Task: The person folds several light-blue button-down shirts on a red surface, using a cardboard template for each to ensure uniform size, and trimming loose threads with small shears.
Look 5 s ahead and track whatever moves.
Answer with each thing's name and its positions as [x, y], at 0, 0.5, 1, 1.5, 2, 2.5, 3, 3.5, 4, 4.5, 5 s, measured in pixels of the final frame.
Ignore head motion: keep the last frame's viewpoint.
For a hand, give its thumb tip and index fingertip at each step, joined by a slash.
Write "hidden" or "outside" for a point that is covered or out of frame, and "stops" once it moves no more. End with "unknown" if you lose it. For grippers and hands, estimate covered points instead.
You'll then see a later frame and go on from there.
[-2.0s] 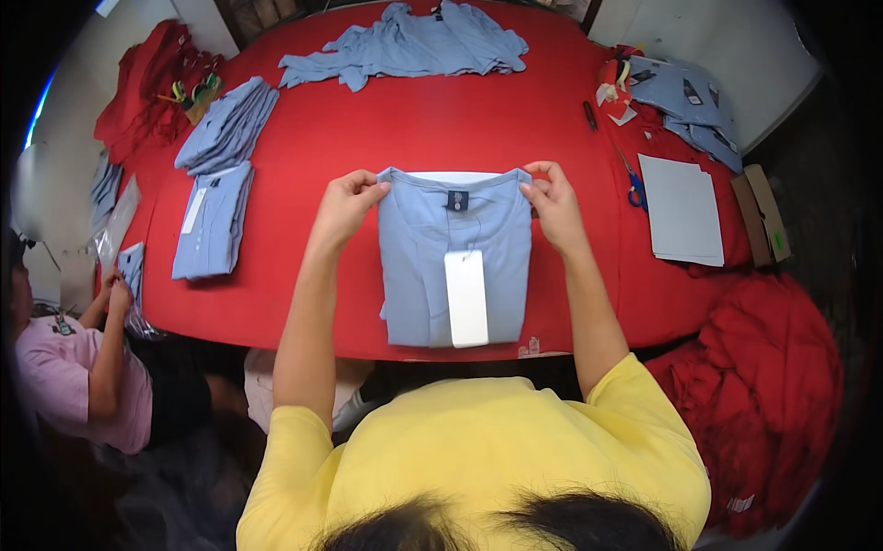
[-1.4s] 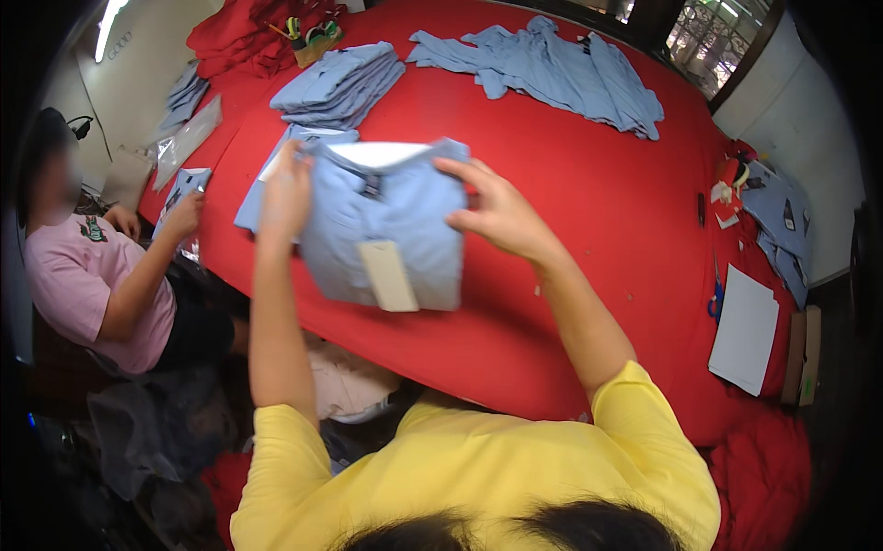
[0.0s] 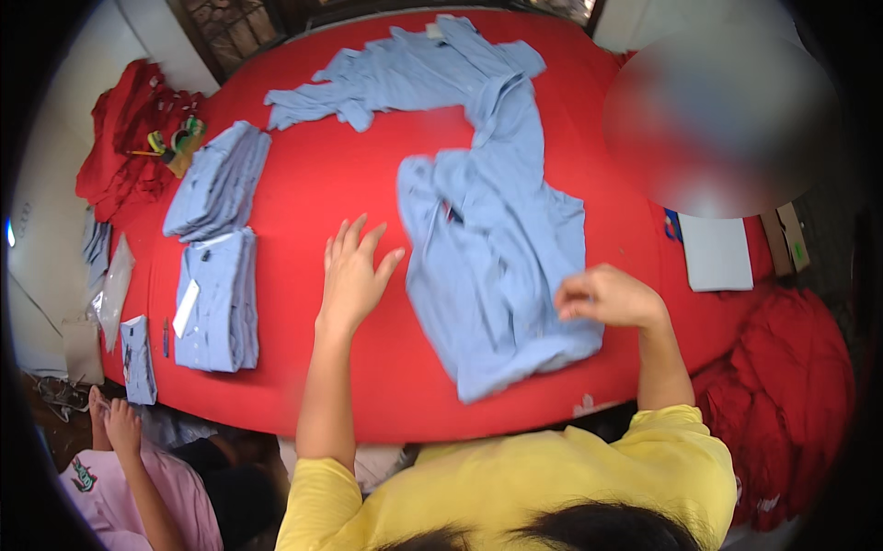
light-blue long-sleeved shirt: [497, 269] [536, 342] [551, 340] [500, 336] [569, 252] [665, 376] [574, 340] [494, 48] [495, 287] [494, 330] [485, 304]
left hand: [396, 253]/[379, 228] [503, 237]/[484, 212] [573, 396]/[566, 367] [370, 296]/[372, 289] [527, 238]/[507, 213] [477, 233]/[475, 222] [240, 278]/[273, 266] [87, 145]/[65, 114] [367, 395]/[354, 373] [358, 374]/[341, 356] [362, 321]/[354, 303]
right hand: [568, 309]/[559, 303] [589, 276]/[591, 264] [621, 246]/[612, 237] [550, 162]/[558, 156] [659, 283]/[635, 284] [800, 379]/[789, 369] [735, 194]/[720, 171] [749, 90]/[732, 63] [655, 295]/[649, 276] [637, 302]/[644, 278] [600, 243]/[595, 225]

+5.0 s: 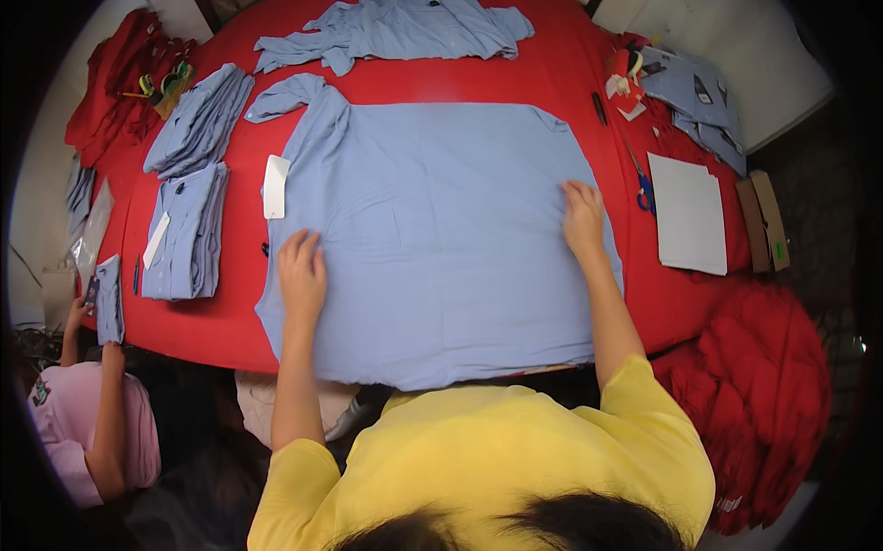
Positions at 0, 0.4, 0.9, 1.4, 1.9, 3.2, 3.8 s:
left hand: [320, 253]/[314, 234] [309, 133]/[295, 128] [322, 49]/[328, 39] [328, 118]/[330, 106] [294, 187]/[289, 175] [305, 175]/[305, 177] [308, 178]/[310, 177]
right hand: [569, 201]/[565, 183] [559, 112]/[571, 104] [564, 116]/[576, 107] [563, 117]/[577, 107] [574, 183]/[589, 166] [608, 126]/[604, 116] [611, 117]/[608, 110]

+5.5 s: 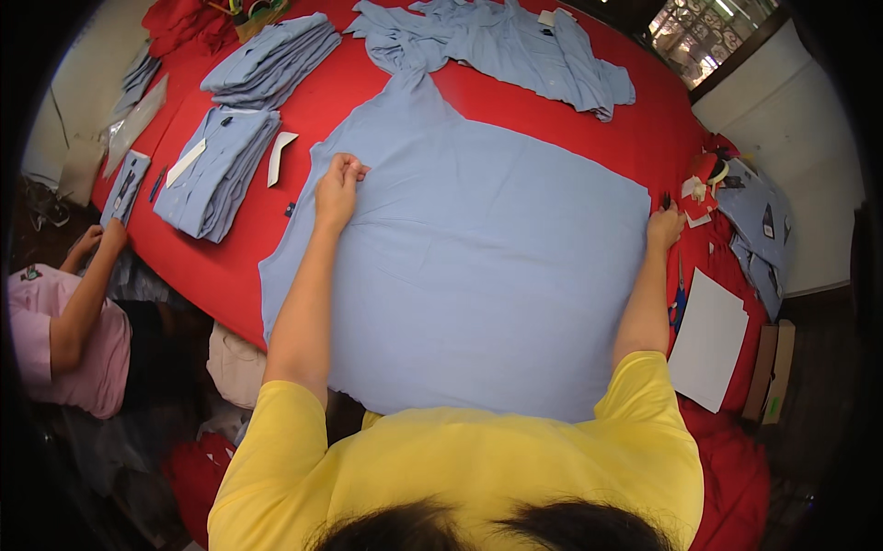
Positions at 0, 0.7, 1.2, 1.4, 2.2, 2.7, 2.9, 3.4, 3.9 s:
light-blue long-sleeved shirt: [469, 262] [465, 270] [465, 270] [458, 270] [451, 259] [450, 250] stops
cardboard template sheet: [708, 339] [708, 339] [711, 344] [712, 346] [348, 233] [353, 232] [358, 231] [357, 233] [368, 236]
small black thread shears: [666, 202] [671, 218] [671, 218] [671, 218] [671, 218] [671, 218] [671, 218] [671, 218] [684, 191]
left hand: [357, 160]/[358, 163] [261, 245]/[264, 249] [257, 296]/[248, 291] [272, 262]/[264, 258] [274, 265]/[265, 262] [360, 234]/[341, 200] [365, 236]/[341, 199] [351, 222]/[330, 194] [324, 149]/[314, 147]
right hand: [660, 206]/[672, 199] [683, 315]/[703, 316] [681, 321]/[693, 315] [702, 319]/[706, 316] [393, 180]/[385, 172] [396, 182]/[384, 166] [395, 179]/[385, 164] [662, 211]/[671, 208] [675, 194]/[677, 193]

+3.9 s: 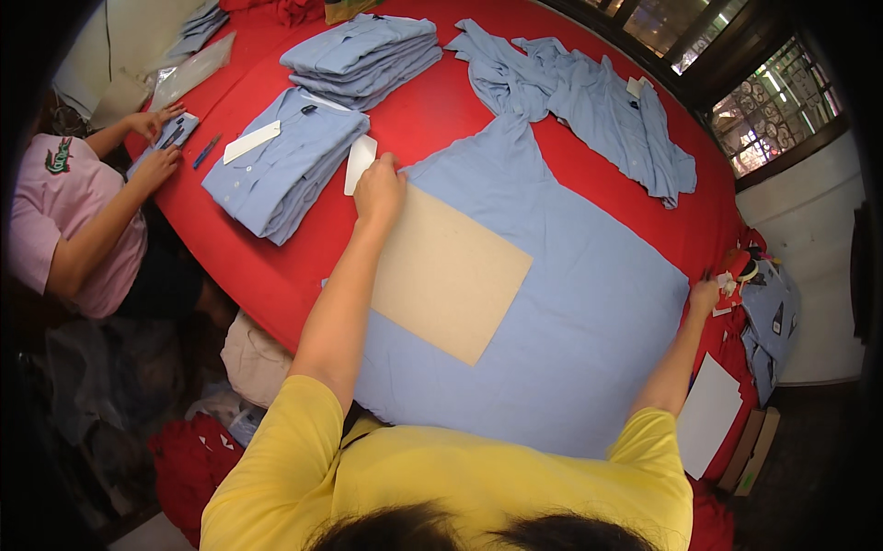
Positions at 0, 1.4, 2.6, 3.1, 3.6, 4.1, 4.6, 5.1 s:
cardboard template sheet: [444, 271] [444, 271] [444, 271] [444, 271] [444, 271] [441, 271] [426, 269] [428, 264]
small black thread shears: [708, 275] [407, 177] [400, 228] [334, 291] [519, 285] [703, 344] stops
left hand: [401, 173]/[390, 168] [397, 173]/[389, 163] [311, 236]/[313, 229] [315, 285]/[310, 282] [348, 278]/[338, 267] [409, 273]/[395, 233] [420, 274]/[401, 238] [421, 268]/[398, 230]
right hand: [699, 276]/[701, 274] [403, 183]/[415, 174] [394, 233]/[399, 212] [345, 295]/[344, 277] [509, 292]/[515, 269] [690, 328]/[699, 330] [491, 267]/[506, 235] [483, 261]/[495, 222]

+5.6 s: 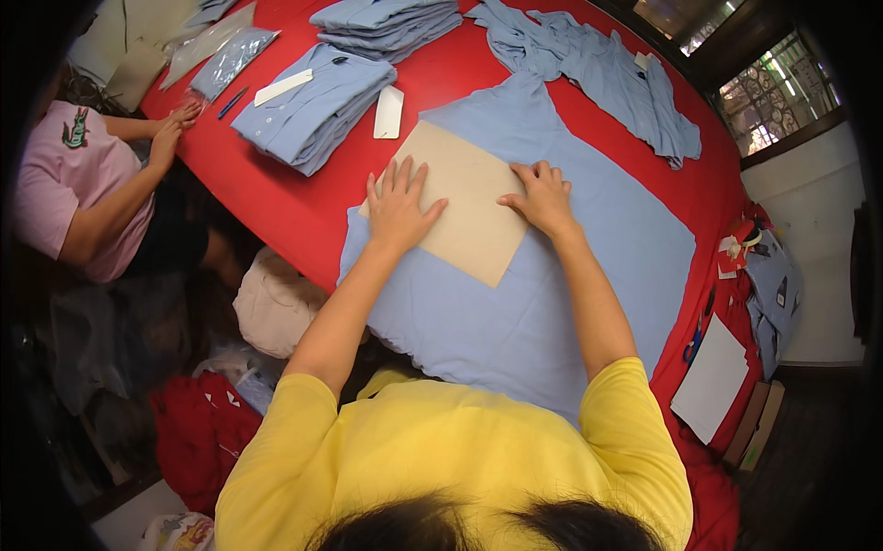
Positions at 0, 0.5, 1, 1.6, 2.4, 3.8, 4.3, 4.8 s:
light-blue long-sleeved shirt: [538, 262] [538, 262] [534, 254] [517, 272] [527, 292] [517, 286] stops
cardboard template sheet: [451, 201] [453, 202] [455, 202] [432, 247] [411, 138] stops
left hand: [442, 202]/[423, 165] [442, 205]/[421, 166] [452, 216]/[433, 171] [427, 205]/[412, 158] [416, 203]/[427, 178] [420, 220]/[421, 213] [414, 219]/[429, 211] [414, 199]/[435, 176]
right hand: [504, 202]/[515, 169] [480, 160]/[482, 159] [506, 116]/[526, 105] [425, 213]/[433, 181] [668, 335]/[674, 327] [539, 383]/[557, 356] [462, 387]/[463, 372] [522, 330]/[525, 323]

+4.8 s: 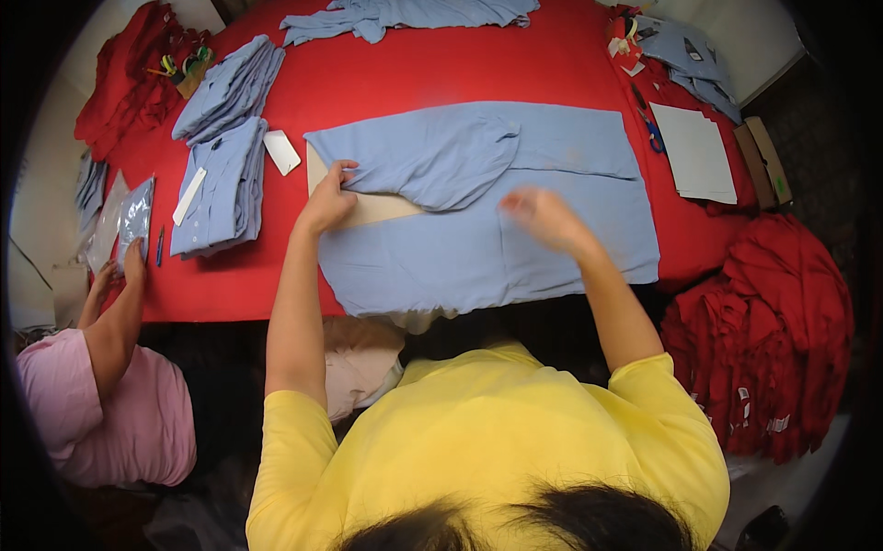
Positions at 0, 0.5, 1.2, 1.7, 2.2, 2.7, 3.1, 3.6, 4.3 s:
light-blue long-sleeved shirt: [483, 207] [473, 213] [457, 169] [492, 156] [506, 162] [475, 162] [462, 157] [455, 146] [481, 149]
left hand: [354, 193]/[357, 165] [347, 160]/[358, 162] [343, 140]/[338, 154] [357, 166]/[336, 161] [336, 160]/[319, 163] [342, 164]/[325, 163] [350, 153]/[344, 144] [347, 153]/[339, 147] [337, 156]/[343, 149]
right hand: [512, 218]/[512, 214] [433, 343]/[439, 341] [449, 147]/[436, 149] [614, 220]/[619, 211] [635, 140]/[642, 141] [597, 142]/[617, 125] [394, 66]/[372, 58] [395, 44]/[384, 38] [517, 175]/[497, 161]

